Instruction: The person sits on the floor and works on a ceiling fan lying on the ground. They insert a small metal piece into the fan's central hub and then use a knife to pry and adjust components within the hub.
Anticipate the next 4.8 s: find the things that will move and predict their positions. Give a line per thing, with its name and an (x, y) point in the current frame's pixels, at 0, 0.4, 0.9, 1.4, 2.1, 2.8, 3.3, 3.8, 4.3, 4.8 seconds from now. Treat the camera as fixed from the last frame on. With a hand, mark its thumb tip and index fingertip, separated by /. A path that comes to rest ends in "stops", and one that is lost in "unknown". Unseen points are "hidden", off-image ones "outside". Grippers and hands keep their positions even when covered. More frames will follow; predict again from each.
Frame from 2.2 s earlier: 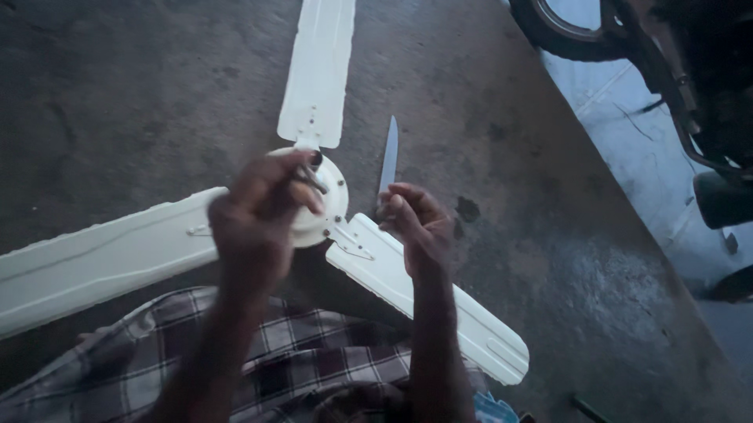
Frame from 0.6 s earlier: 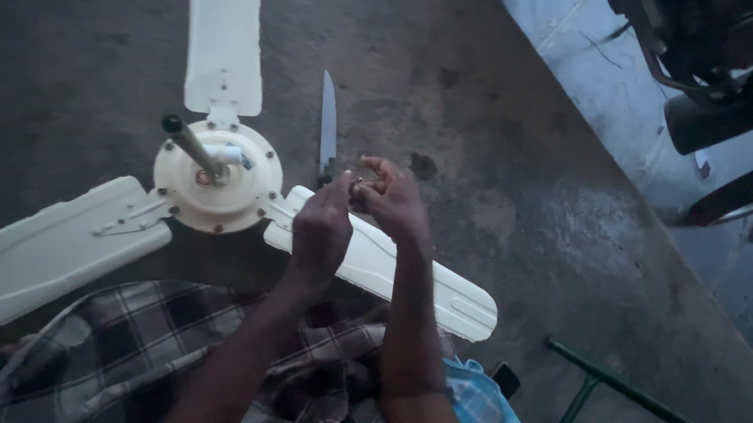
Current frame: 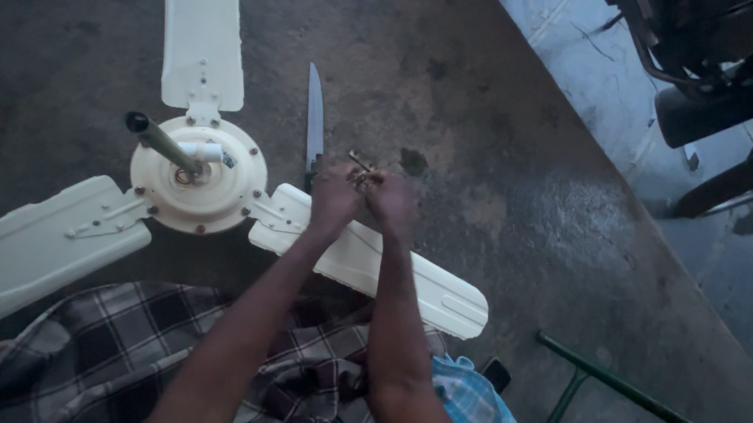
knife with black handle: (314, 127) (314, 127) (314, 127) (314, 127) (317, 137) (311, 148) (294, 158) (280, 198) (202, 235) (201, 222)
left hand: (360, 183)/(362, 175) (358, 190)/(364, 177) (327, 254)/(336, 247) (290, 249)/(274, 251) (294, 252)/(269, 250) (217, 200)/(195, 190) (206, 200)/(196, 193) (253, 229)/(245, 238) (260, 240)/(256, 249) (277, 235)/(259, 229)
right hand: (366, 185)/(366, 180) (375, 179)/(380, 171) (368, 177)/(375, 172) (320, 183)/(333, 179) (339, 177)/(347, 171) (333, 185)/(350, 158) (347, 177)/(350, 166) (366, 197)/(407, 177) (303, 219)/(341, 172) (298, 211)/(322, 165)

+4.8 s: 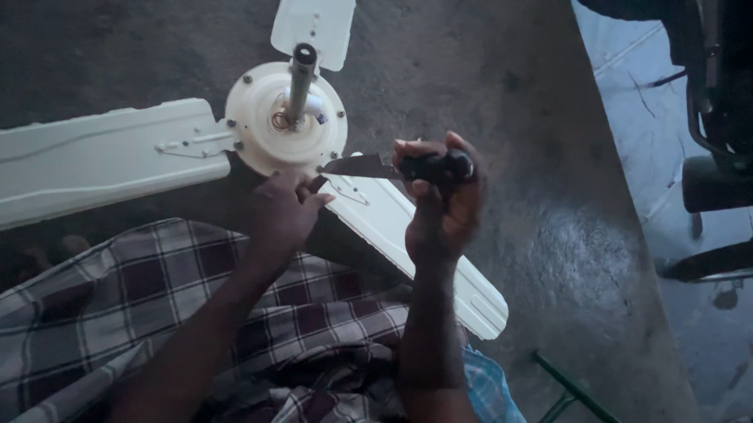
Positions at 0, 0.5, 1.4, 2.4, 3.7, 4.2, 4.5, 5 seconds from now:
knife with black handle: (394, 167) (397, 170) (392, 173) (381, 170) (365, 172) (364, 165) (367, 172) (360, 165)
right hand: (418, 180)/(449, 143) (415, 183)/(446, 144) (412, 188)/(441, 149) (411, 184)/(437, 146) (411, 182)/(435, 163) (408, 179)/(439, 152) (414, 166)/(453, 153) (404, 177)/(437, 138)

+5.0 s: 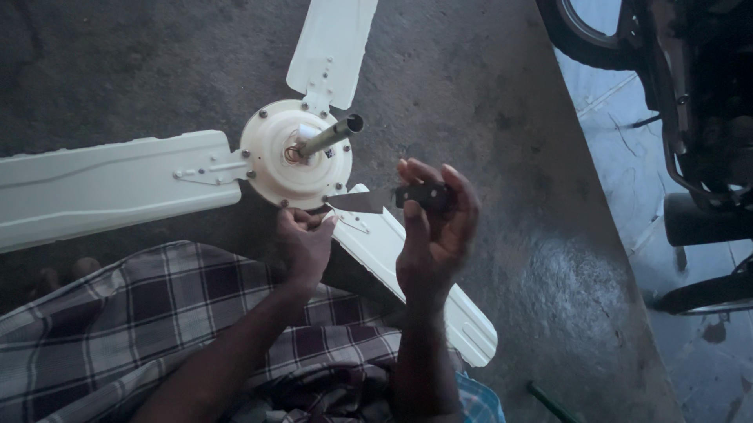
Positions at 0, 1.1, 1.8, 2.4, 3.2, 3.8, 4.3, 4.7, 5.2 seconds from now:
knife with black handle: (388, 200) (418, 190) (412, 192) (402, 185) (400, 186) (403, 182) (433, 188) (417, 144) (372, 149)
left hand: (333, 216)/(311, 215) (336, 214)/(319, 207) (339, 216)/(321, 203) (336, 215)/(320, 200) (334, 219)/(315, 203) (333, 217)/(313, 201) (336, 213)/(316, 198) (335, 215)/(324, 204) (332, 210)/(327, 197)
right hand: (413, 203)/(446, 170) (450, 191)/(495, 169) (430, 196)/(486, 174) (418, 187)/(460, 163) (422, 186)/(447, 165) (424, 185)/(450, 159) (454, 199)/(498, 183) (418, 164)/(419, 171) (389, 191)/(381, 188)

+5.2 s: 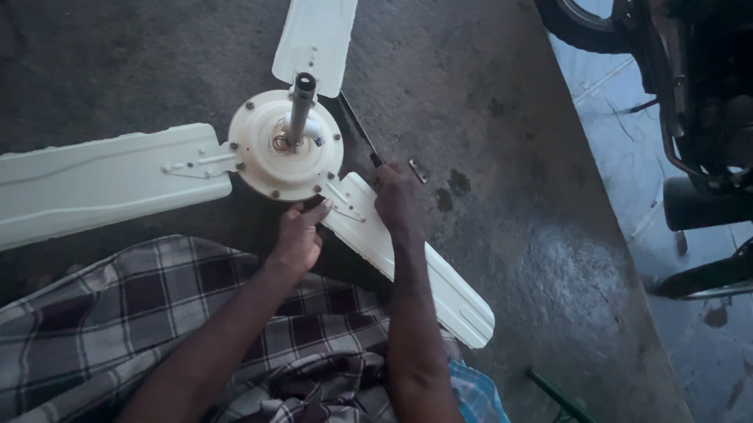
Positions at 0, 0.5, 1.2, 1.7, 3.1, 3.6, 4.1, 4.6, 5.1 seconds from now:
knife with black handle: (366, 141) (374, 124) stops
left hand: (328, 203)/(323, 190) (325, 210)/(316, 190) (318, 221)/(332, 210) (319, 207)/(317, 186) (308, 205)/(315, 194) (305, 202)/(315, 196) (311, 200)/(316, 214) (322, 195)/(315, 181) (316, 189)/(315, 182)
right hand: (385, 183)/(376, 180) (340, 185)/(343, 182) (322, 189)/(327, 192) (323, 192)/(322, 189) (319, 187)/(321, 185) (321, 189)/(319, 179) (336, 178)/(342, 163) (343, 176)/(341, 161) (343, 174)/(338, 161)

